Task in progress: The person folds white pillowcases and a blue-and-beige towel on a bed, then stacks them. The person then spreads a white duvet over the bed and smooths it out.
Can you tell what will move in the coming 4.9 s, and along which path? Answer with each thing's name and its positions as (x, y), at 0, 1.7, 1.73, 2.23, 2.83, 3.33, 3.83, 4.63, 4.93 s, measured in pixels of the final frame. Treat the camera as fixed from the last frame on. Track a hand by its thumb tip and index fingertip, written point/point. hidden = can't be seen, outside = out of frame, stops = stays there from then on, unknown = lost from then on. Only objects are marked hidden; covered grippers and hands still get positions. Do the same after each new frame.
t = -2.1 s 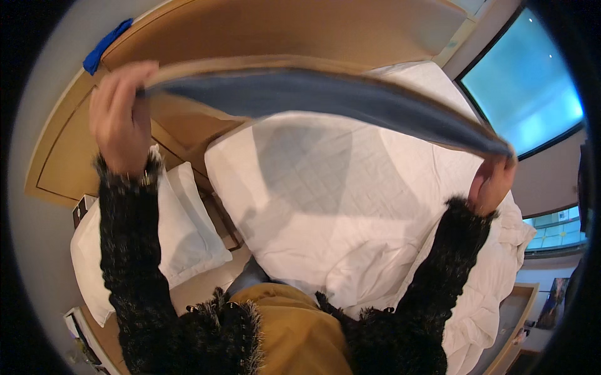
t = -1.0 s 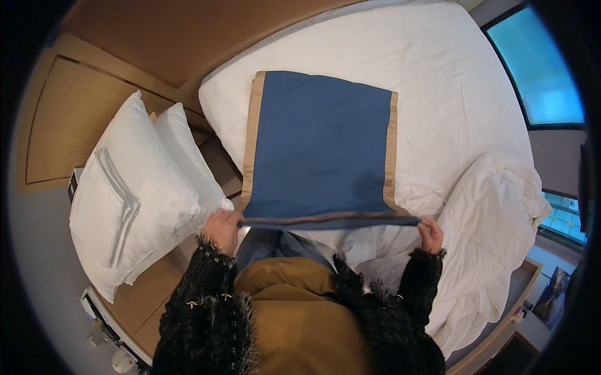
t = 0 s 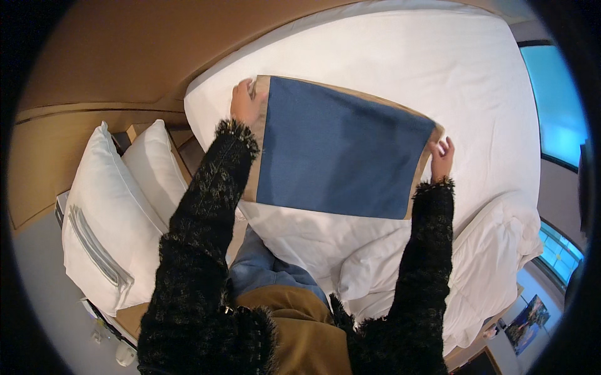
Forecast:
blue towel with beige border: (338, 150) (337, 172) (336, 172) (298, 164) (293, 169) (299, 166) (317, 183) (340, 215) (333, 272)
left hand: (263, 93)/(250, 81) (314, 230)/(317, 214) (313, 228)/(314, 213) (239, 177)/(261, 173) (260, 198)/(254, 187) (265, 180)/(245, 175) (285, 206)/(266, 196) (298, 205)/(286, 192) (291, 257)/(288, 234)
right hand: (433, 146)/(445, 139) (391, 217)/(398, 209) (391, 215)/(400, 206) (285, 218)/(279, 203) (316, 225)/(308, 209) (320, 217)/(328, 210) (379, 215)/(384, 215) (373, 248)/(377, 233) (397, 278)/(390, 257)

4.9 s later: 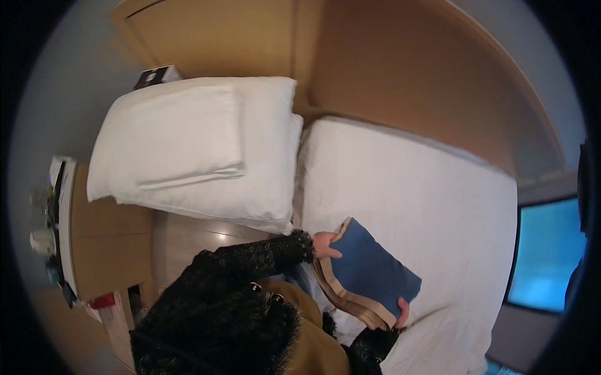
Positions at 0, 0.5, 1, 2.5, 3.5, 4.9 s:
blue towel with beige border: (368, 274) (313, 196) (163, 121) (192, 114) stops
white quilted duvet: (437, 347) (437, 347) (437, 347) (437, 347) outside (400, 369)
left hand: (339, 256)/(338, 243) (238, 213)/(237, 182) (125, 143)/(116, 130) (244, 253)/(256, 247) (350, 337)/(357, 329) (324, 346)/(354, 349)
right hand: (401, 299)/(396, 288) (403, 247)/(400, 219) (242, 118)/(250, 105) (270, 250)/(279, 243) (357, 355)/(362, 354) (348, 354)/(352, 354)

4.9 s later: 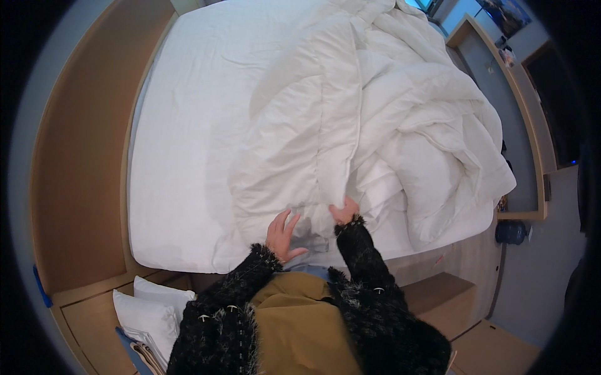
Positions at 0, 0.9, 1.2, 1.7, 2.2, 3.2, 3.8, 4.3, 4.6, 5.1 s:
white quilted duvet: (362, 117) (323, 119) (304, 121) (203, 135) (243, 150) (121, 197) (221, 187) (222, 181) (235, 179) (216, 179)
left hand: (304, 248)/(298, 216) (182, 225)/(175, 212) (243, 258)/(244, 242) (164, 257)/(162, 244) (177, 237)/(175, 242) (108, 254)/(105, 260) (169, 265)/(167, 273) (176, 223)/(160, 210) (168, 213)/(163, 207) (115, 200)/(110, 194)
right hand: (329, 205)/(332, 197) (291, 218)/(289, 209) (318, 153)/(310, 150) (163, 118)/(166, 105) (228, 202)/(223, 182) (169, 267)/(165, 265) (251, 259)/(245, 250) (262, 216)/(248, 197) (256, 185)/(265, 175) (264, 249)/(260, 236)

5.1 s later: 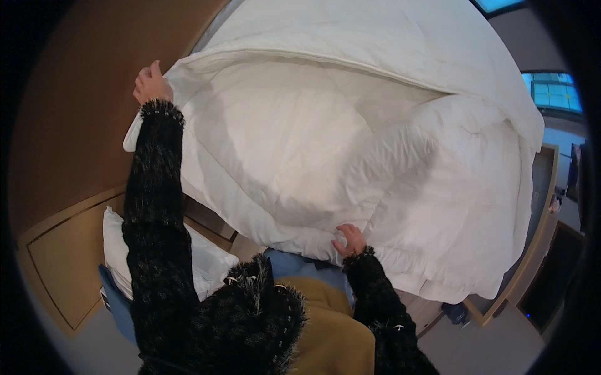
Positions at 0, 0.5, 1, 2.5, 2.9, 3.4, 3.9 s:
white quilted duvet: (357, 159) (360, 168) (396, 196) (403, 164) (407, 126) stops
crumpled white duvet cover: hidden hidden hidden (399, 236) (417, 265) (441, 309) (445, 347)
left hand: (165, 76)/(162, 64) (291, 245)/(306, 223) (351, 273)/(374, 263) (380, 229)/(389, 205) (377, 217)/(375, 191) (404, 278)/(409, 262) (415, 363)/(428, 356)
right hand: (335, 241)/(339, 227) (363, 256)/(368, 240) (369, 271)/(386, 260) (420, 239)/(427, 243) (437, 283)/(442, 277) (449, 342)/(460, 332) outside/(439, 374)

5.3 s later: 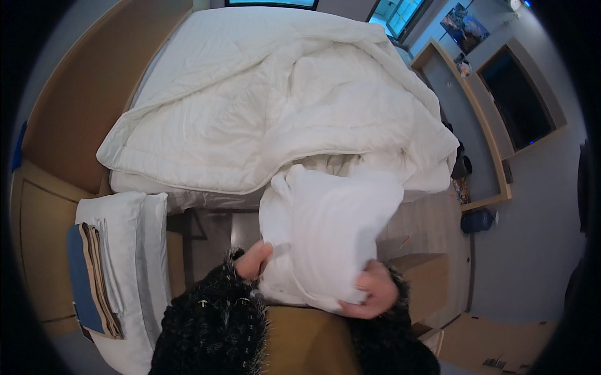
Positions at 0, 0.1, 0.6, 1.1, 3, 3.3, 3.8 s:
crumpled white duvet cover: (324, 234) (315, 234) (321, 231) (328, 240) (61, 81) (36, 197) (69, 262)
left hand: (279, 244)/(293, 233) (280, 239)/(296, 233) (316, 249)/(313, 237) (346, 269)/(343, 246) unknown
right hand: (342, 296)/(341, 286) (315, 293)/(305, 275) (340, 289)/(335, 270) (360, 238)/(350, 229) (39, 158)/(37, 130) unknown

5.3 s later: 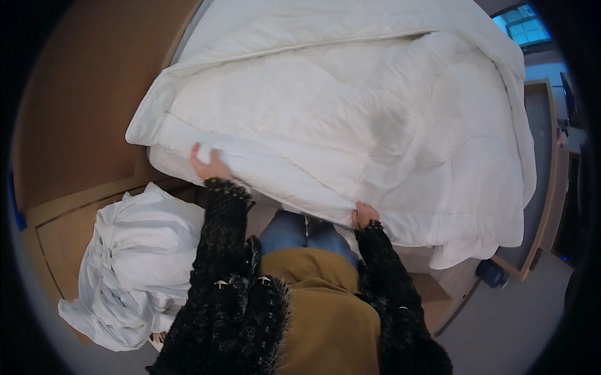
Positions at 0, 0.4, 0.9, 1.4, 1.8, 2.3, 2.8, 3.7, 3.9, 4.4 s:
white quilted duvet: (347, 131) (330, 123) (330, 93) (362, 88) (395, 88) (366, 92) (177, 21) (229, 70) (192, 72) (259, 106)
left hand: (214, 154)/(200, 148) (213, 184)/(211, 183) (228, 79)/(222, 57) (247, 89)/(248, 86) (304, 167)/(306, 168) (304, 163)/(308, 165) (149, 118)/(155, 116) (162, 136)/(164, 116) (133, 122)/(133, 109) (197, 160)/(198, 150)
right hand: (352, 214)/(355, 206) (324, 221)/(324, 220) (330, 166)/(327, 159) (348, 143)/(351, 134) (411, 99)/(394, 101) (402, 64)/(390, 61) outside (277, 87)/(270, 61) (277, 73)/(270, 53) (281, 209)/(277, 179)

